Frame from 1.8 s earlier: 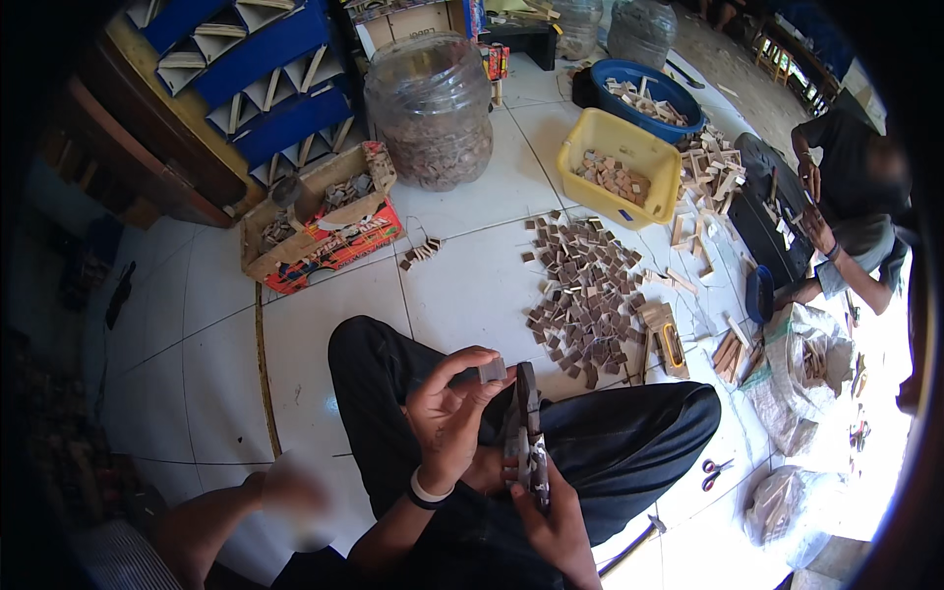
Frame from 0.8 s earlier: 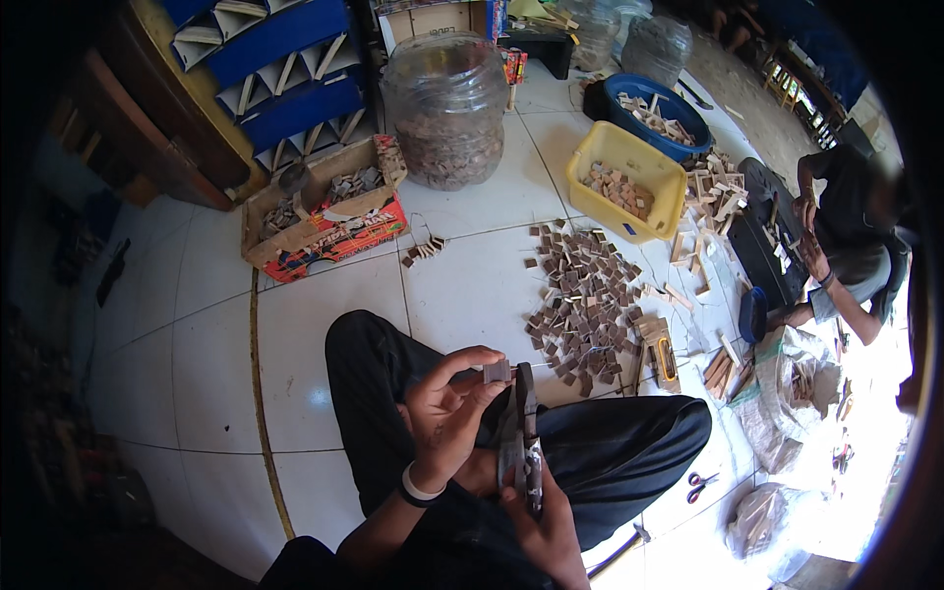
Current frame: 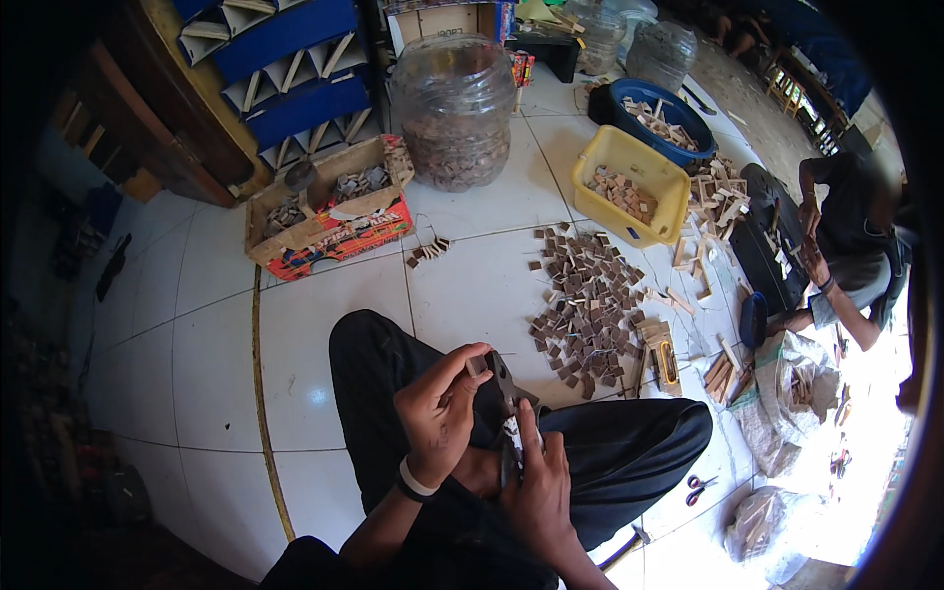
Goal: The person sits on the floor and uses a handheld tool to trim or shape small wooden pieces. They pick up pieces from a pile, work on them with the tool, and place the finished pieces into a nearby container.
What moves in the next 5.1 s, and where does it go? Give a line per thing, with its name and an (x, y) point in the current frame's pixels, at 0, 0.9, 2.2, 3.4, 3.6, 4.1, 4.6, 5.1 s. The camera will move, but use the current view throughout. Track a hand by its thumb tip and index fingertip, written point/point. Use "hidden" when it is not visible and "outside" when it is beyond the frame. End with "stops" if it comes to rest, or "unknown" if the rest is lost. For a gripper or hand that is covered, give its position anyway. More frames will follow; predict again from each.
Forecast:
metal pliers: (509, 412) (534, 424) (530, 433) (520, 435) (515, 445) (514, 463) (525, 444) (535, 435)
small brown wooden square with wire: (478, 364) (482, 363) (486, 372) (476, 372) (464, 386) (474, 380) (488, 360) (513, 381)
left hand: (476, 370)/(481, 345) (489, 376)/(488, 343) (491, 384)/(494, 357) (487, 384)/(489, 350) (508, 396)/(515, 364) (491, 402)/(504, 388) (485, 369)/(499, 347) (511, 395)/(520, 364)
right hand: (519, 465)/(530, 401) (537, 474)/(547, 420) (534, 478)/(545, 425) (527, 486)/(531, 432) (520, 490)/(523, 436) (505, 523)/(512, 448) (516, 500)/(536, 435) (519, 498)/(541, 435)

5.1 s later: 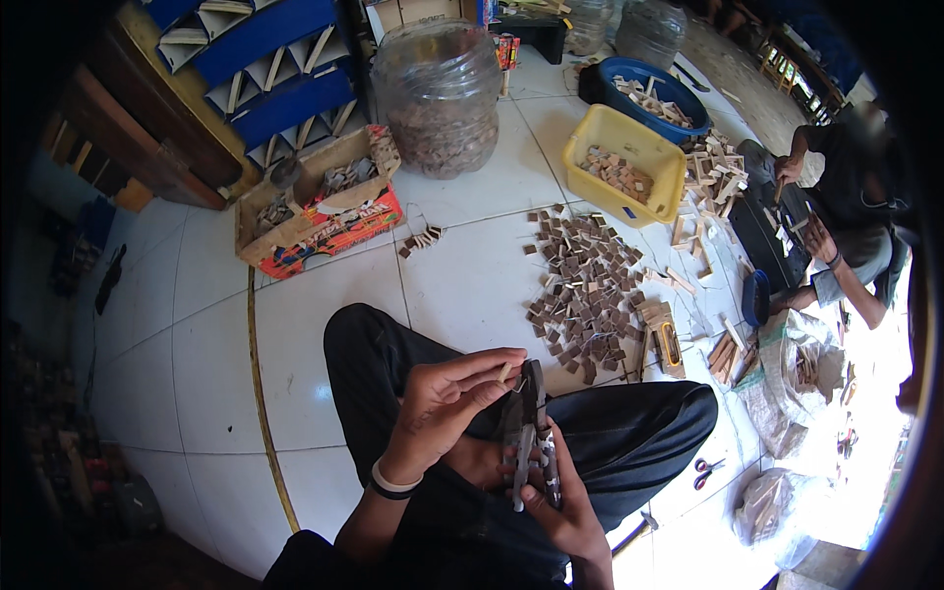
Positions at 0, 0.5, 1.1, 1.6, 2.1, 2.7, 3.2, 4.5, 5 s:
metal pliers: (534, 425) (537, 428) (548, 426) (547, 441) (546, 385) (578, 364) (580, 352) (574, 414) (570, 422)
small brown wooden square with wire: (506, 372) (510, 376) (503, 368) (492, 394) (430, 323) (400, 252) stops
left hand: (505, 386)/(515, 353) (510, 392)/(521, 354) (518, 390)/(530, 349) (505, 415)/(521, 380) (442, 344)/(442, 316) (392, 242)/(390, 249) (442, 267)/(442, 257) (538, 381)/(532, 317) (528, 396)/(529, 339)
right hand: (520, 491)/(541, 424) (520, 489)/(543, 425) (525, 479)/(555, 417) (512, 476)/(509, 463) (537, 425)/(546, 400) (581, 369)/(573, 349) (579, 366)/(569, 349) (569, 442)/(585, 394) (563, 451)/(579, 400)

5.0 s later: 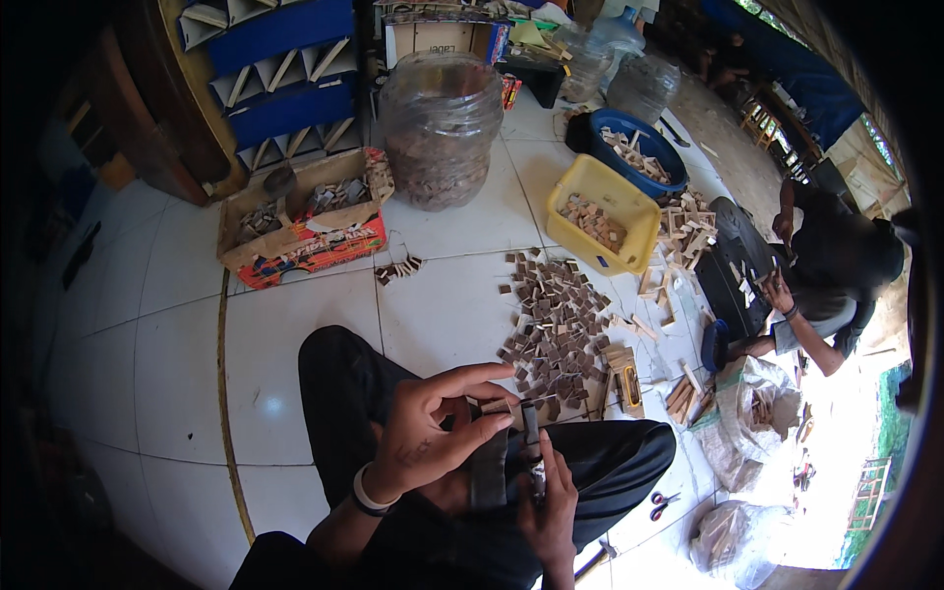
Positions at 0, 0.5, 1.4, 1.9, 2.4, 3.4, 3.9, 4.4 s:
metal pliers: (534, 451) (534, 454) (528, 455) (522, 427) hidden hidden hidden (524, 371)
left hand: (502, 425)/(505, 372) (504, 434)/(507, 382) (489, 431)/(490, 385) (483, 414)/(485, 367) (362, 367)/(355, 346) (362, 385)/(358, 371) (366, 382)/(366, 372) (434, 381)/(436, 375)
right hand: (527, 478)/(544, 432) (530, 491)/(544, 437) (521, 481)/(535, 436) (510, 481)/(533, 430) (431, 414)/(423, 398) (437, 390)/(434, 372) (454, 392)/(453, 361) (507, 379)/(530, 352)

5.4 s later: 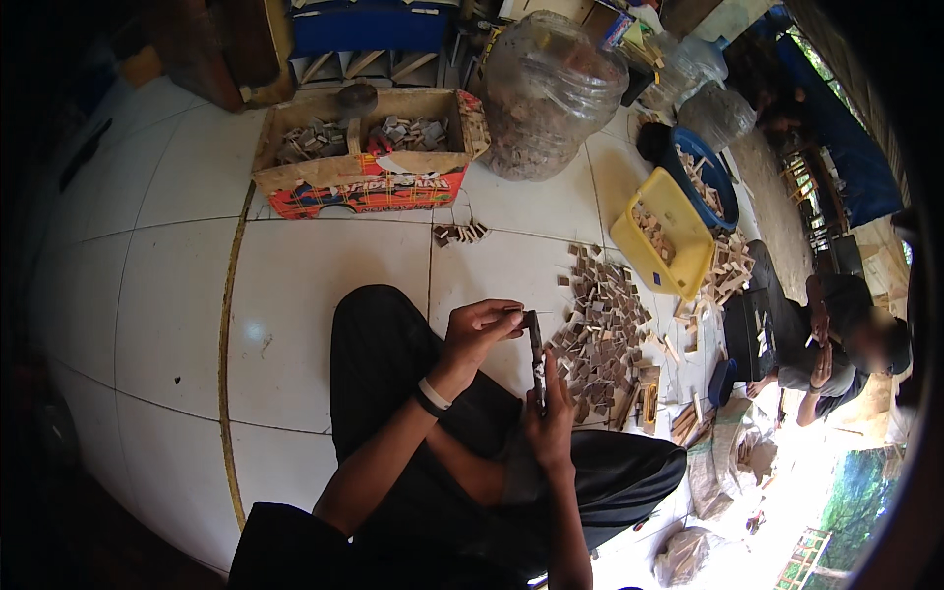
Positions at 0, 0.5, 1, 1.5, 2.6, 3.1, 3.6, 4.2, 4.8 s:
metal pliers: (538, 361) (532, 357) (528, 354) (517, 348) (553, 326) (533, 349) (544, 338) (527, 352) (529, 353)
small brown wooden square with wire: (518, 322) (513, 320) (505, 321) (492, 323) (486, 319) (484, 316) (485, 313) (496, 318) (496, 322)
left hand: (516, 315)/(518, 307) (510, 313)/(514, 307) (504, 312)/(507, 308) (491, 310)/(494, 308) (484, 308)/(484, 310) (487, 307)/(486, 310) (496, 304)/(491, 308) (501, 313)/(502, 310) (505, 316)/(502, 315)
right hand: (534, 396)/(551, 351) (534, 396)/(549, 348) (534, 401)/(544, 350) (540, 391)/(534, 342) (576, 376)/(584, 325) (555, 392)/(559, 343) (546, 386)/(559, 342) (547, 397)/(545, 346) (549, 399)/(547, 346)

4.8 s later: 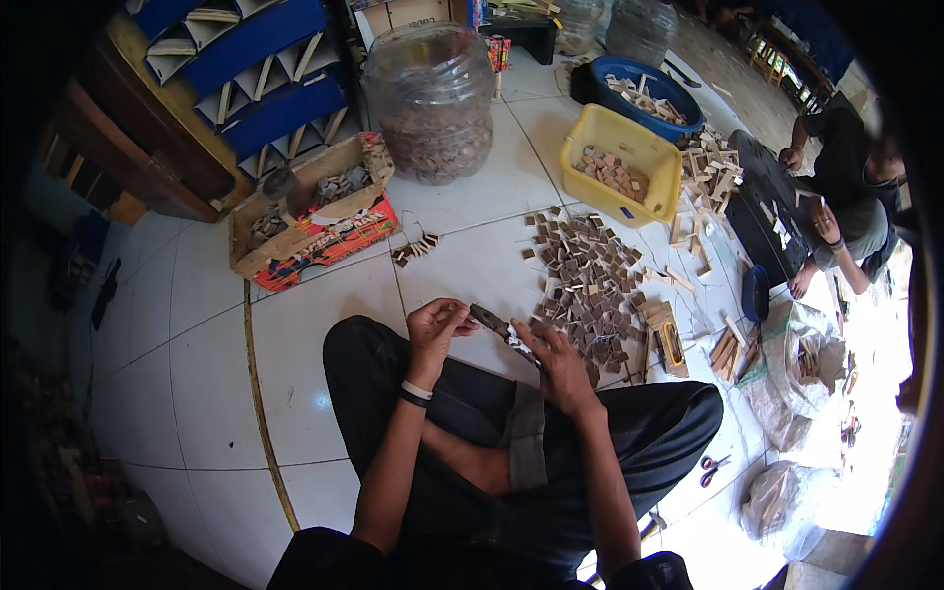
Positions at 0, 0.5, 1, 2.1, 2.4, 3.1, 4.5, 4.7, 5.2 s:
metal pliers: (506, 333) (506, 332) (506, 332) (505, 339) (510, 341) (505, 347) (528, 319) (523, 322) (497, 336)
small brown wooden square with wire: (460, 314) (460, 314) (459, 314) (462, 307) (467, 309) (457, 302) (469, 294) stops
left hand: (465, 306)/(466, 306) (461, 307)/(464, 307) (460, 306)/(462, 307) (451, 292)/(466, 303) (455, 295)/(470, 301) (466, 308)/(472, 290) (463, 296)/(471, 283) stops
right hand: (548, 372)/(516, 320) (548, 370)/(516, 320) (546, 371)/(518, 320) (527, 371)/(513, 325) (530, 373)/(518, 327) (509, 382)/(502, 339) (525, 361)/(529, 325) (518, 360)/(527, 325) (495, 370)/(495, 343)

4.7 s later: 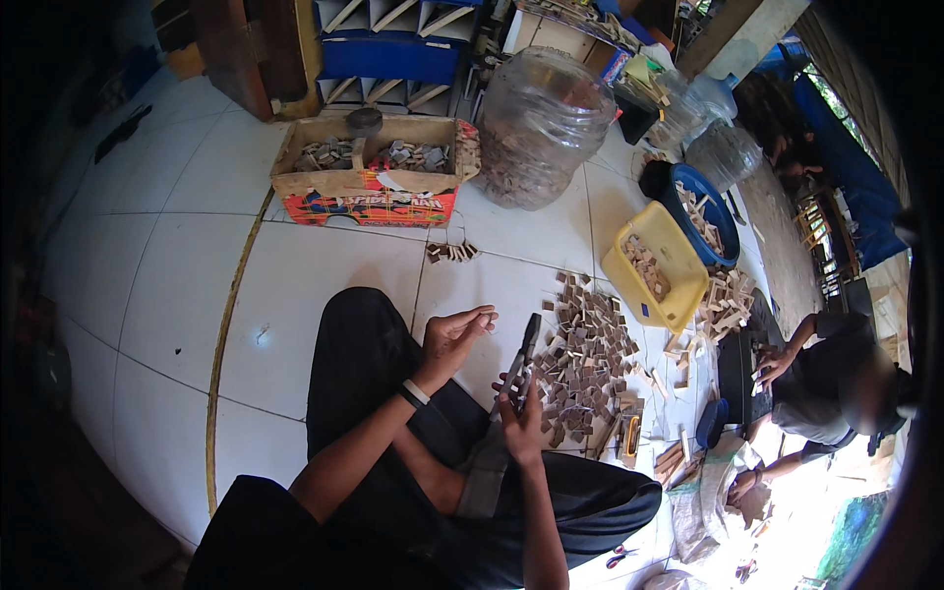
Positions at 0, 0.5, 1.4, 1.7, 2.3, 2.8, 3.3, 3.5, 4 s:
metal pliers: (519, 364) (493, 367) (489, 373) (489, 372) (490, 377) (495, 377) (503, 382) (510, 381) (515, 374)
small brown wooden square with wire: (487, 319) (488, 319) (491, 326) (491, 326) (489, 326) (495, 331) (447, 298) (427, 250) (421, 253)
left hand: (485, 318)/(493, 307) (481, 321)/(488, 307) (491, 333)/(494, 315) (492, 332)/(494, 315) (490, 333)/(493, 317) (489, 334)/(496, 324) (441, 296)/(440, 291) (416, 248)/(415, 248) (411, 245)/(409, 248)
right hand: (501, 396)/(521, 368) (479, 397)/(487, 372) (476, 402)/(480, 379) (475, 401)/(479, 382) (471, 406)/(475, 390) (457, 410)/(470, 412) (490, 391)/(484, 387) (506, 385)/(494, 379) (511, 379)/(502, 367)

